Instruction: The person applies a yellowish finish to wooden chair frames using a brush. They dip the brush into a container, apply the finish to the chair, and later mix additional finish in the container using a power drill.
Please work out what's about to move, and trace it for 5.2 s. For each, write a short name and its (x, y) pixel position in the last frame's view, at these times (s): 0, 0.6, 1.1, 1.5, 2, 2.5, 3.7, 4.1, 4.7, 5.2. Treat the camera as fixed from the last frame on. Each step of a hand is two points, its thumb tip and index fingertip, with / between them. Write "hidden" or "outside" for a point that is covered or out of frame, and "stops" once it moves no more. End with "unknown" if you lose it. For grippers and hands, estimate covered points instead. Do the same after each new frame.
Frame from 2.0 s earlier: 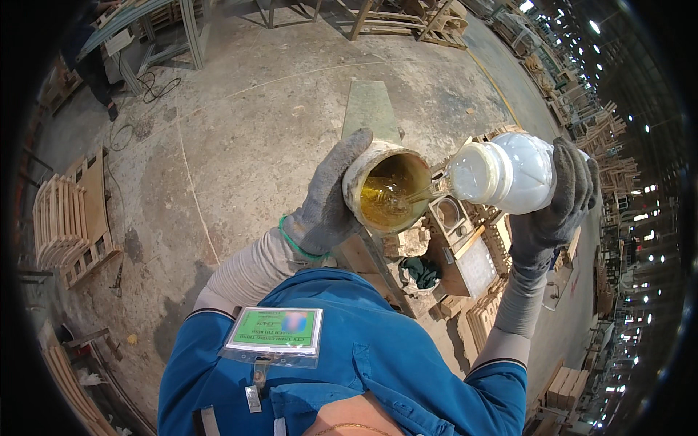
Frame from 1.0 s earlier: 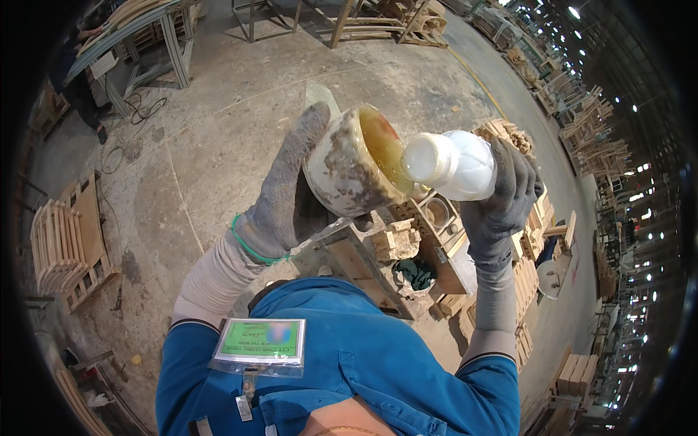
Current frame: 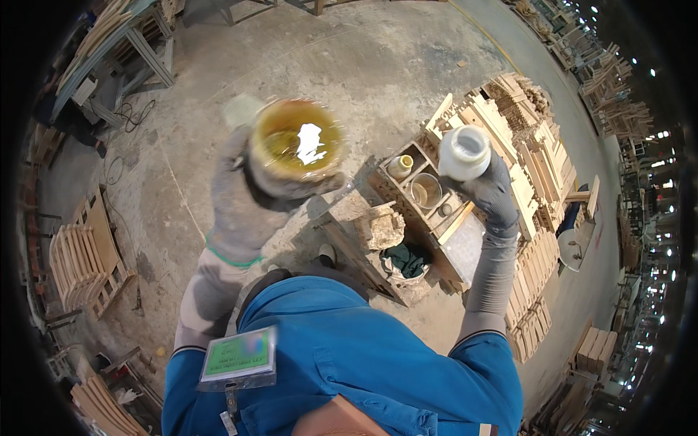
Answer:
stained finish cup with a flat handle: (297, 147) (150, 305) (192, 415) outside (129, 409) (117, 386) (147, 337) stops
white plastic bottle: (465, 154) (415, 156) hidden hidden hidden hidden hidden hidden hidden hidden
metal mixing rod: hidden hidden hidden hidden (151, 360) (151, 360) (151, 360) (151, 357) (151, 365) (148, 344)
left hand: (235, 127)/(297, 111) (166, 308)/(149, 298) (191, 426)/(186, 406) outside/(186, 433) (147, 417)/(145, 408) (139, 396)/(138, 391) (162, 335)/(164, 335) (154, 356)/(157, 358) (153, 366)/(155, 366) (155, 348)/(157, 348)
right hand: (442, 181)/(459, 132) (418, 164)/(420, 157) (351, 170)/(359, 156) (219, 276)/(216, 267) (158, 314)/(158, 309) (131, 328)/(131, 324) (146, 302)/(139, 298) stops

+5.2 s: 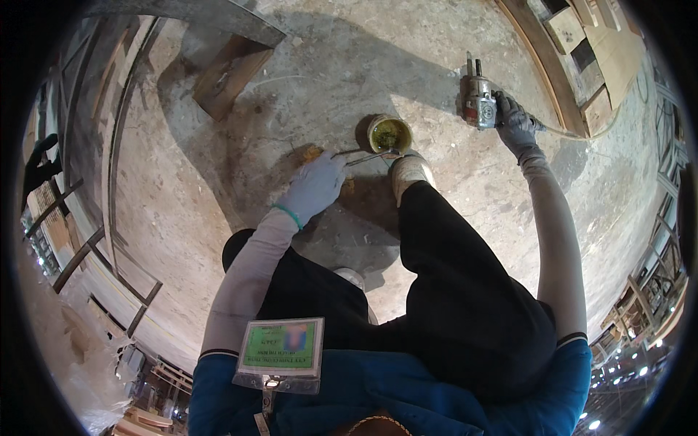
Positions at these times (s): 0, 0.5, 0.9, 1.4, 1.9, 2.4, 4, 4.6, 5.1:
silver pneumatic drill with red label: (480, 102) (479, 103) (493, 177) (468, 236) (444, 226) (430, 222) (423, 228) (417, 234) (430, 230)
metal mixing rod: (364, 159) (398, 150) (401, 150) (404, 153) (395, 154) (390, 153) (393, 161) (381, 161) (392, 158)
left hand: (345, 173)/(340, 170) (401, 176)/(399, 179) (406, 155)/(417, 157) (406, 154)/(416, 155) (402, 154)/(415, 155) (397, 154)/(410, 157) (403, 175)/(420, 177) (394, 158)/(405, 162) (397, 160)/(415, 164)
right hand: (498, 115)/(497, 90) (497, 113)/(497, 94) (492, 202)/(504, 170) (478, 253)/(483, 216) (462, 243)/(471, 218) (449, 241)/(460, 215) (449, 240)/(464, 223) (440, 246)/(457, 227) (449, 245)/(466, 224)

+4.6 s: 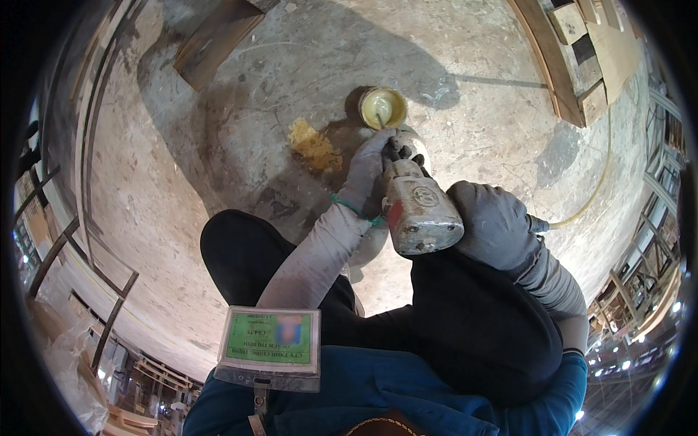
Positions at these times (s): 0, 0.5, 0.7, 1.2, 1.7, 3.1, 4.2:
silver pneumatic drill with red label: (420, 210) (434, 206) (434, 203) (424, 204) (431, 212) (425, 199) (433, 203)
left hand: (391, 128)/(403, 134) (394, 131)/(413, 137) (395, 131)/(417, 137) (382, 130)/(399, 132) (387, 138)/(404, 134) (388, 130)/(408, 133) (392, 130)/(416, 138)

